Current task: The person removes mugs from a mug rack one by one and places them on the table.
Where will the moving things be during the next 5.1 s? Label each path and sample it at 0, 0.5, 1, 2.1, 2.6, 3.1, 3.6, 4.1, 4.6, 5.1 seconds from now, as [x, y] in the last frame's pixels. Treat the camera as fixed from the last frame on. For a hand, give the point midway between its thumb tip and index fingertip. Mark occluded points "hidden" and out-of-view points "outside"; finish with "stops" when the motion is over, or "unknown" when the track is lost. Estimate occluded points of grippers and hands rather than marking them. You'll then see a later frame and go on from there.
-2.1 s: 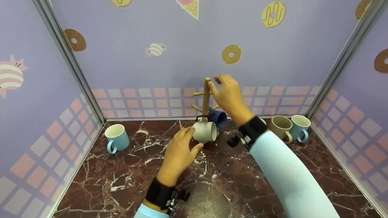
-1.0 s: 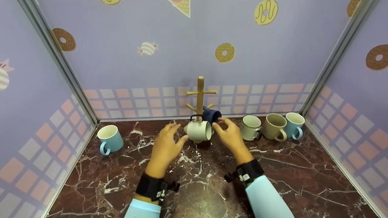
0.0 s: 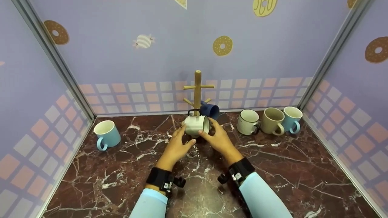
white ribbed mug with black handle: [196, 125] [197, 125] [198, 126] [208, 131] [204, 140] [202, 142] [189, 130] [158, 120] [133, 128] [129, 132]
left hand: [188, 129] [189, 129] [191, 129] [188, 119] [190, 136] [188, 137] [173, 127] [145, 121] [125, 130] [122, 135]
right hand: [202, 122] [201, 121] [204, 121] [208, 127] [203, 137] [201, 137] [196, 127] [183, 137] [173, 149] [168, 158]

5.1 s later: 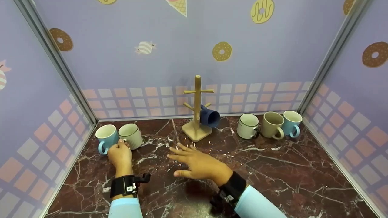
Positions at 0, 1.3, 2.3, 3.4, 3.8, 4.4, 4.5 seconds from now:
left hand: [123, 139] [123, 143] [144, 121] [185, 127] stops
right hand: [168, 162] [169, 163] [189, 142] [208, 128] unknown

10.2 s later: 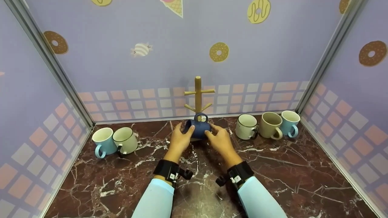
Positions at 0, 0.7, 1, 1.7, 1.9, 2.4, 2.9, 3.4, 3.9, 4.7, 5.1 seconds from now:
dark blue mug: [198, 129] [194, 133] [193, 135] [196, 145] [197, 147] [198, 152] [200, 141] [203, 132] [203, 131] [174, 122] [154, 126]
left hand: [184, 121] [188, 126] [190, 129] [194, 140] [196, 142] [197, 143] [191, 136] [196, 139] [198, 139] [170, 128] [151, 129]
right hand: [206, 125] [205, 130] [204, 133] [199, 140] [199, 144] [199, 152] [201, 144] [202, 134] [201, 133] [200, 133] [197, 136]

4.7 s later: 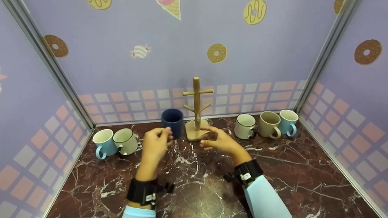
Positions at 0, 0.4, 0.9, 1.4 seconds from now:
dark blue mug: [173, 123] [154, 127] [148, 135] [147, 138]
left hand: [169, 128] [150, 129] [146, 136] [146, 140]
right hand: [199, 133] [196, 136] [195, 137] [193, 140]

